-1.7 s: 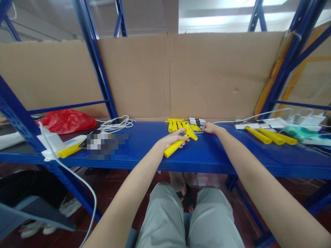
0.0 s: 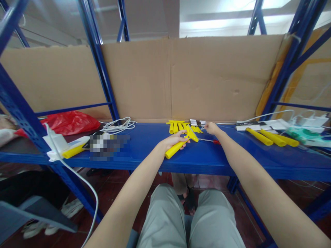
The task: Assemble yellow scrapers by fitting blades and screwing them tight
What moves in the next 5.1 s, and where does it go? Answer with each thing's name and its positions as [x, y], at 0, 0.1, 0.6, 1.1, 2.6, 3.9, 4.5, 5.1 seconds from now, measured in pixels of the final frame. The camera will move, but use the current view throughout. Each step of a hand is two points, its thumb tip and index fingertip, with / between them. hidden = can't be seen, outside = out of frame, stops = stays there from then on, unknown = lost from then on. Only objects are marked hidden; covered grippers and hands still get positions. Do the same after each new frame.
right hand: [205, 129]/[203, 130] [206, 129]/[204, 130] [209, 132]/[206, 133] [210, 133]/[208, 134] [213, 131]/[210, 132] [199, 126]/[200, 130] [190, 128]/[191, 131] [187, 130]/[190, 130]

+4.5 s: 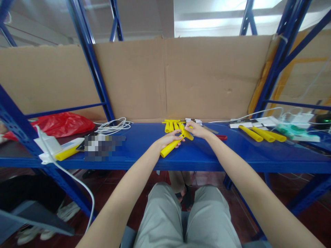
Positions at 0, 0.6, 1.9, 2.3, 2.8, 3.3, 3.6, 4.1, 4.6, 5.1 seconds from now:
red-handled screwdriver: [216, 137] [216, 137] [216, 137] [210, 136] [215, 133] [213, 131] [213, 131] [213, 132] [209, 132] [208, 133]
left hand: [184, 138]/[183, 130] [184, 138]/[185, 131] [182, 138]/[181, 129] [180, 136]/[178, 128] [178, 136]/[176, 126] [180, 136]/[177, 126] [179, 137]/[178, 126] [180, 137]/[178, 127] [177, 136]/[175, 127] [176, 136]/[174, 126]
right hand: [185, 127]/[186, 130] [183, 128]/[186, 129] [192, 125]/[194, 128] [207, 138]/[210, 138] [213, 134]/[215, 134] [210, 132]/[211, 132] [210, 132]/[210, 132] [210, 133]/[210, 133] [208, 133]/[208, 135] [207, 136]/[209, 135]

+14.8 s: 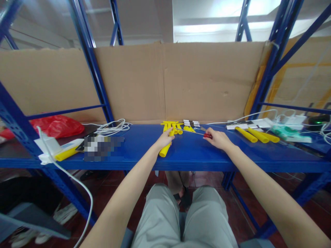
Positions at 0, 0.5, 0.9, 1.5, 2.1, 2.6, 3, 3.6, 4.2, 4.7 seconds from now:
red-handled screwdriver: [203, 134] [203, 134] [203, 134] [203, 134] [204, 134] [204, 134] [205, 134] [208, 133] [213, 136] [216, 136]
right hand: [205, 137]/[205, 135] [205, 136]/[204, 135] [205, 135]/[203, 135] [205, 136]/[206, 136] [205, 136]/[204, 135] [205, 136]/[203, 136] [205, 136]/[204, 135] [209, 135]/[208, 134] [214, 137]/[212, 137] [217, 136]/[216, 136]

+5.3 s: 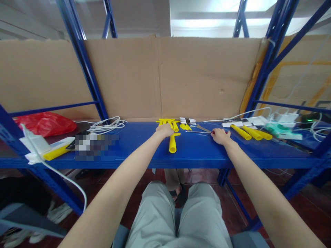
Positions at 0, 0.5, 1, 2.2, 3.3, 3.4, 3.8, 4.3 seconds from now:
yellow plastic scraper handle: [173, 142] [173, 142] [173, 142] [173, 142] [173, 142] [173, 142] [172, 142] [168, 147]
scraper blade in black and white sleeve: [188, 119] [188, 119] [188, 119] [188, 115] [207, 113] [208, 113] [200, 115] [199, 116]
left hand: [171, 131]/[169, 131] [150, 129]/[153, 126] [148, 124]/[151, 128] [153, 127]/[152, 134] [157, 132]/[157, 137] [158, 132]/[158, 137] [172, 134]/[166, 140] [174, 139]/[168, 141]
right hand: [211, 133]/[210, 132] [204, 130]/[203, 128] [196, 123]/[199, 121] [193, 116]/[194, 113] [205, 115]/[211, 114] [205, 115]/[211, 115] [200, 117]/[204, 117] [199, 118]/[203, 117]

